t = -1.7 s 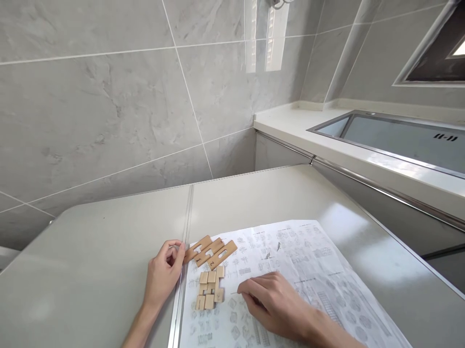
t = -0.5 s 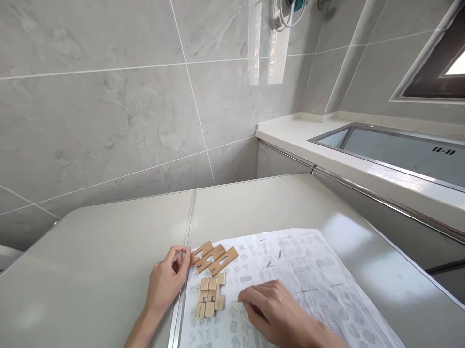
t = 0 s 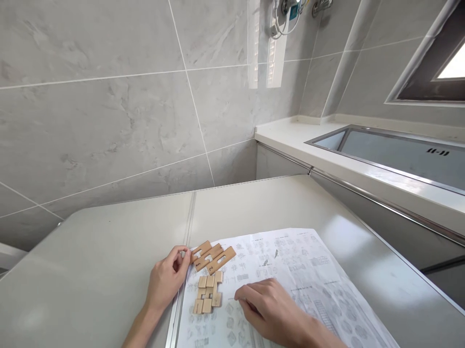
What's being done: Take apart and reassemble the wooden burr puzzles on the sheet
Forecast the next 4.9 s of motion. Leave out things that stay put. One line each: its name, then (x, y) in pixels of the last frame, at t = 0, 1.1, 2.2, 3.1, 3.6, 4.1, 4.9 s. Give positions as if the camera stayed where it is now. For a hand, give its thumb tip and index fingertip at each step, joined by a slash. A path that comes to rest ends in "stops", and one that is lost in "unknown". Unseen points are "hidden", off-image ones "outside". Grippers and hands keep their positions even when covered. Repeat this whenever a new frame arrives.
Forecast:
dark wooden plate with notched slot: (201, 251) (215, 240) hidden (243, 267) (245, 272) stops
dark wooden plate with side notch: (209, 257) (221, 248) hidden (252, 281) (259, 281) (254, 285) (251, 279)
dark slotted wooden plate marked 2: (221, 260) (222, 259) (260, 281) (261, 295) (268, 296) (267, 301) (276, 304)
light notched wooden block: (218, 288) (218, 288) hidden (208, 270) stops
left hand: (190, 253)/(188, 257) (216, 246)/(211, 252) (261, 274)/(255, 269) (212, 267)/(205, 248) (245, 286)/(249, 281) (251, 291)/(251, 283) (244, 283)/(244, 300)
right hand: (246, 298)/(240, 307) (248, 299)/(247, 310) (267, 256)/(259, 258) (259, 274)/(252, 277) (272, 255)/(267, 262) (268, 276)/(261, 281) (268, 317)/(271, 302)

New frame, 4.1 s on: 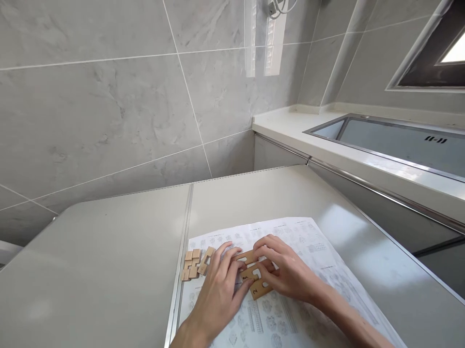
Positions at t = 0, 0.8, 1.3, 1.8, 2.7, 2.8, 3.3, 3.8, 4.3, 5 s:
dark slotted wooden plate marked 2: (264, 287) (272, 290) (272, 258) (270, 259) (266, 258) (266, 258) (266, 261) (265, 261) (263, 264) (263, 267)
left hand: (248, 278)/(248, 271) (241, 271)/(241, 287) (246, 274)/(254, 285) (252, 279)/(252, 293) unknown
right hand: (264, 263)/(257, 269) (265, 302)/(268, 287) (269, 257)/(271, 274) (276, 262)/(264, 248) (263, 272)/(254, 240) (264, 269)/(253, 240) (261, 275)/(252, 241) (262, 271)/(252, 241) (262, 269)/(249, 246) (262, 274)/(249, 248)

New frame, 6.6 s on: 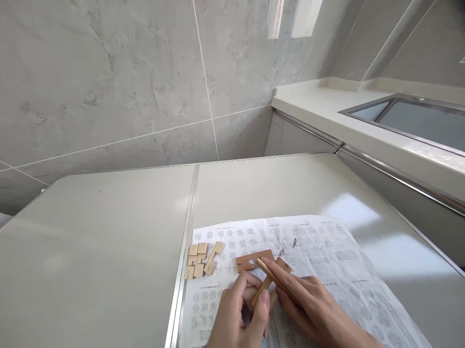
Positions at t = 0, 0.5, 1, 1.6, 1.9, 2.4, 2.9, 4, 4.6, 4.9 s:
dark wooden plate with notched slot: (254, 261) (254, 261) (254, 261) (263, 271) (263, 271) (270, 270) (301, 268) (304, 258) (299, 265) (293, 267)
dark wooden plate with side notch: (270, 283) (270, 285) (254, 267) (256, 272) (254, 270) (253, 267) (251, 266) (255, 267) (260, 271) (262, 274)
dark slotted wooden plate marked 2: (273, 276) (273, 277) (257, 260) (260, 264) (257, 260) (256, 259) (254, 258) (257, 258) (259, 260) (260, 263)
left hand: (272, 288)/(270, 305) (274, 289)/(271, 308) (250, 272)/(258, 281) (256, 279)/(271, 274) (253, 275)/(268, 274) (249, 274)/(263, 274) (250, 273)/(262, 274) (254, 273)/(267, 274) (263, 282)/(274, 270) (267, 288)/(279, 274)
right hand: (282, 290)/(262, 259) (283, 291)/(262, 263) (283, 279)/(277, 247) (278, 275)/(264, 259) (277, 274)/(266, 260) (280, 272)/(272, 273) (302, 250)/(294, 265) (300, 248)/(304, 273) (299, 267)/(279, 262) (297, 271)/(271, 257)

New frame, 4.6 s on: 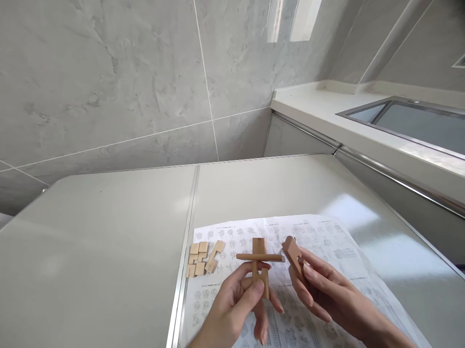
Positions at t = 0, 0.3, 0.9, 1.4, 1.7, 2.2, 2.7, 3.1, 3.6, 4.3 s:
dark wooden plate with notched slot: (298, 261) (292, 263) (290, 265) (290, 265) (290, 265) (290, 265) (290, 271) (279, 269) (273, 273) (272, 279)
dark wooden plate with side notch: (260, 268) (263, 270) (266, 274) (267, 275) (267, 274) (267, 274) (269, 278) (267, 281) (271, 286) (274, 293)
dark slotted wooden plate marked 2: (259, 257) (260, 260) (262, 262) (262, 262) (262, 263) (262, 262) (264, 265) (266, 267) (271, 272) (276, 279)
left hand: (263, 278)/(274, 267) (267, 283)/(279, 271) (272, 287)/(284, 277) (274, 289)/(283, 286) (274, 289)/(284, 282) (275, 288)/(284, 280) (276, 293)/(290, 282) (270, 293)/(291, 294) (275, 301)/(290, 305) (275, 310)/(289, 342)
right hand: (298, 264)/(278, 259) (296, 267)/(271, 254) (296, 269)/(271, 254) (295, 266)/(271, 254) (295, 265)/(272, 254) (296, 263)/(273, 255) (297, 269)/(273, 261) (294, 274)/(271, 260) (286, 272)/(278, 276) (284, 281)/(280, 293)

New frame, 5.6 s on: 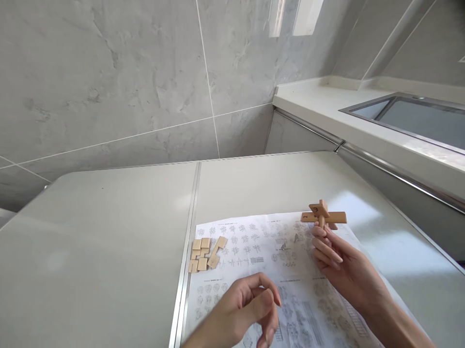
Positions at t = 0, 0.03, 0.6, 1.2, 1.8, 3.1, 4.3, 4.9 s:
light notched wooden block: (217, 252) (217, 252) (217, 252) (217, 252) hidden (271, 289) (313, 268) (320, 255)
light notched wooden block: (204, 254) (204, 254) (204, 254) (204, 254) hidden (255, 294) (268, 281) (272, 285)
light notched wooden block: (195, 255) (195, 255) (195, 255) (195, 255) hidden hidden (262, 283) (263, 286)
left hand: (276, 292)/(277, 309) (276, 292)/(276, 309) (281, 298)/(277, 309) (288, 308)/(278, 312) (244, 276)/(243, 273) (293, 340)/(278, 260) (275, 331)/(267, 259) (267, 316)/(264, 265)
right hand: (323, 228)/(328, 234) (324, 228)/(330, 232) (333, 225)/(334, 222) (334, 224)/(335, 224) (305, 244)/(302, 251) (299, 269)/(292, 266) (307, 250)/(293, 252) (318, 242)/(304, 248)

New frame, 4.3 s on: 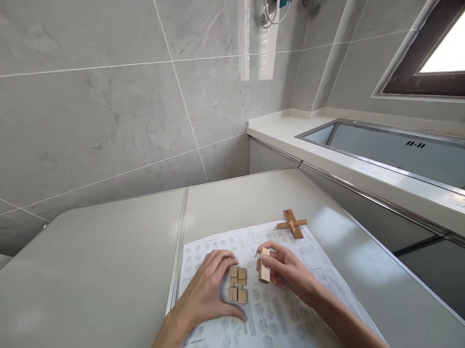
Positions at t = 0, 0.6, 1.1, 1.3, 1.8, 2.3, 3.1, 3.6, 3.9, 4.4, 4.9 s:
light notched wooden block: (264, 266) (270, 256) (270, 264) (271, 271) (271, 277) (249, 289) (226, 309) (228, 310) (227, 315) (229, 318) (216, 297)
light notched wooden block: (243, 285) (243, 287) (244, 304) (244, 314) outside outside outside outside outside outside outside
light notched wooden block: (233, 284) (235, 287) (235, 300) (234, 306) (242, 332) (229, 336) (220, 330) (225, 342) outside outside (215, 323)
left hand: (248, 326)/(242, 267) (243, 315)/(239, 273) (247, 317)/(238, 275) (247, 320)/(239, 277) (264, 342)/(249, 288) (245, 341)/(232, 293) (237, 325)/(226, 292) (242, 338)/(231, 296) outside/(234, 303) outside/(235, 301) (235, 318)/(219, 282)
right hand: (260, 253)/(259, 257) (269, 246)/(266, 253) (275, 250)/(267, 250) (276, 254)/(268, 253) (276, 266)/(264, 256) (254, 296)/(247, 281) (235, 306)/(233, 301) (234, 306)/(238, 303) (234, 309)/(238, 308) (237, 301)/(241, 307) (242, 291)/(248, 289)

